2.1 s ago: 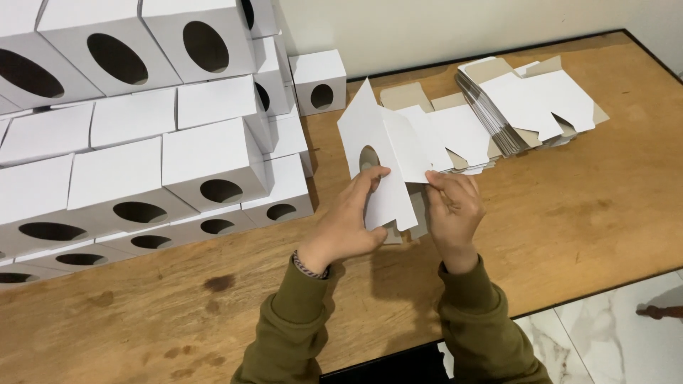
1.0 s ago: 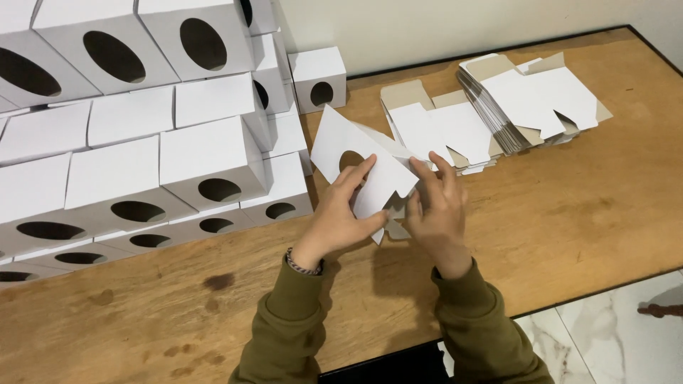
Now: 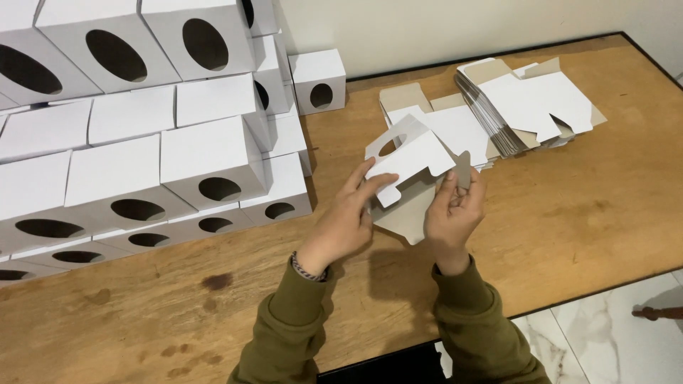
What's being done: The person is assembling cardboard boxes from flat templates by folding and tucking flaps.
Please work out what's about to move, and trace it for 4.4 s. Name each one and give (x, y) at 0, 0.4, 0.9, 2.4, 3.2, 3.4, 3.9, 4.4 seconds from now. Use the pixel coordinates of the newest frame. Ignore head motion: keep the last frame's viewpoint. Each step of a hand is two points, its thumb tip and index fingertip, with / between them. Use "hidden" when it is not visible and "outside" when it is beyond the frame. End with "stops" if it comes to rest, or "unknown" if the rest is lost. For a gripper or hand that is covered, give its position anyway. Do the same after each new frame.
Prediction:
white cardboard box with oval window: (411, 171) (390, 180) (375, 192) (368, 200) (364, 182) (370, 174) (380, 169) (388, 164)
left hand: (360, 224)/(398, 180) (370, 188)/(364, 189) (356, 197)/(347, 163) (359, 183)/(357, 161) (363, 190)/(352, 155) (350, 173)/(333, 141) (376, 184)/(344, 144) (379, 189)/(347, 147)
right hand: (455, 177)/(460, 164) (441, 181)/(443, 170) (422, 184)/(425, 174) (399, 205)/(383, 212) (401, 184)/(410, 172) (396, 195)/(389, 199) (402, 201)/(400, 200) (412, 192)/(434, 182)

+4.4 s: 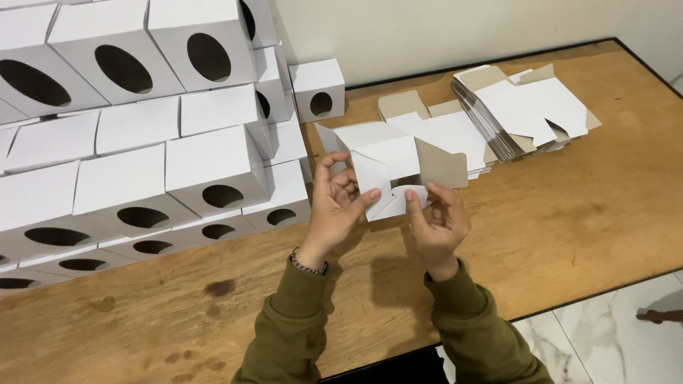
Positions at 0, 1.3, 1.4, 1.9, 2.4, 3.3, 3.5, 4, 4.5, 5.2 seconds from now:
white cardboard box with oval window: (386, 169) (376, 179) (379, 183) (375, 183) (372, 185) (378, 182) (380, 179) (379, 178) (400, 151) (382, 183)
left hand: (378, 193)/(346, 152) (364, 182)/(339, 147) (369, 186)/(345, 149) (375, 192)/(355, 153) (374, 192)/(356, 154) (371, 187)/(350, 146) (369, 183)/(354, 151) (358, 190)/(346, 152) (358, 207)/(369, 179) (355, 234)/(345, 157)
right hand: (410, 196)/(431, 185) (429, 202)/(417, 174) (425, 201)/(430, 164) (398, 194)/(412, 181) (390, 198)/(398, 191) (401, 190)/(407, 169) (398, 194)/(411, 170) (401, 189)/(409, 169) (439, 178)/(404, 163) (453, 207)/(426, 193)

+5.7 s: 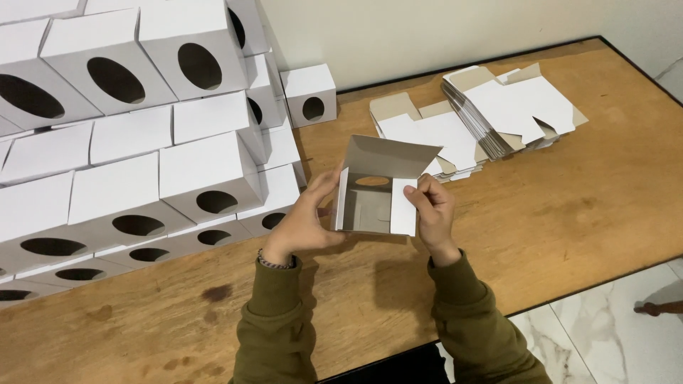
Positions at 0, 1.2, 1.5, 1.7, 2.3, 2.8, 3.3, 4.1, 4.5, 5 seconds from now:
white cardboard box with oval window: (379, 194) (401, 199) (395, 201) (396, 201) (394, 202) (377, 199) (365, 199) (357, 198) (355, 197) (354, 204)
left hand: (346, 238)/(343, 159) (347, 205)/(371, 173) (379, 189)/(372, 164) (370, 196)/(366, 172) (366, 249)/(359, 176) (352, 233)/(344, 166) (346, 230)/(336, 162) (344, 224)/(321, 150) (346, 229)/(323, 151) (337, 234)/(322, 154)
right hand: (408, 187)/(421, 206) (444, 165)/(436, 161) (435, 170)/(430, 163) (436, 169)/(431, 163) (438, 172)/(434, 162) (451, 213)/(409, 182) (402, 212)/(398, 199) (389, 207)/(388, 197) (380, 209)/(381, 203) (382, 228)/(378, 210)

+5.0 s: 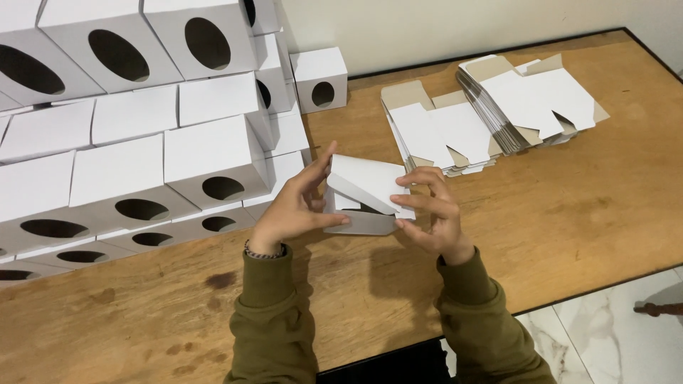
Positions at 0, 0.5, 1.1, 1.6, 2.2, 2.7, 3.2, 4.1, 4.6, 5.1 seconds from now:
white cardboard box with oval window: (367, 195) (366, 193) (374, 198) (378, 194) (376, 196) (372, 195) (375, 191) (381, 186) (412, 144) (385, 152)
left hand: (349, 225)/(336, 141) (350, 226)/(335, 139) (356, 231)/(344, 144) (355, 223)/(336, 156) (352, 225)/(333, 169) (352, 225)/(332, 160) (366, 221)/(360, 176) (371, 215)/(364, 188) (388, 187)/(377, 148) (356, 165)/(346, 149)
right hand: (395, 220)/(392, 202) (403, 205)/(400, 183) (419, 186)/(433, 172) (425, 208)/(417, 194) (414, 206)/(415, 198) (408, 211)/(404, 206) (378, 214)/(380, 204) (370, 215)/(366, 206) (416, 189)/(454, 151) (430, 182)/(450, 148)

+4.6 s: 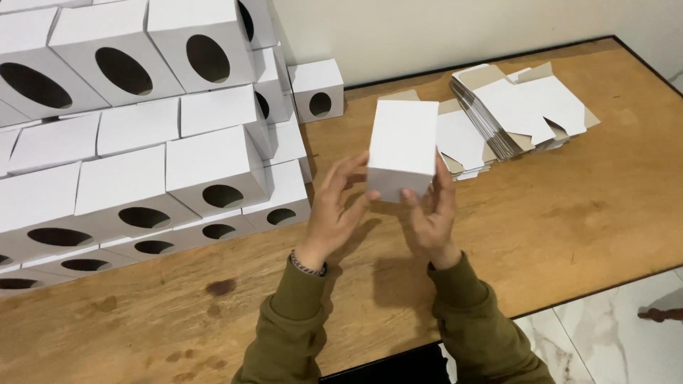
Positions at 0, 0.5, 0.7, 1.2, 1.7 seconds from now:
white cardboard box with oval window: (402, 150) (378, 159) (373, 139) (327, 54) (308, 46)
left hand: (380, 193)/(369, 155) (349, 172)/(340, 157) (350, 157)/(336, 149) (312, 72)/(297, 67) (303, 88)/(296, 66)
right hand: (408, 194)/(443, 157) (422, 187)/(440, 154) (396, 158)/(411, 134) (351, 62)/(356, 47) (334, 57)/(334, 42)

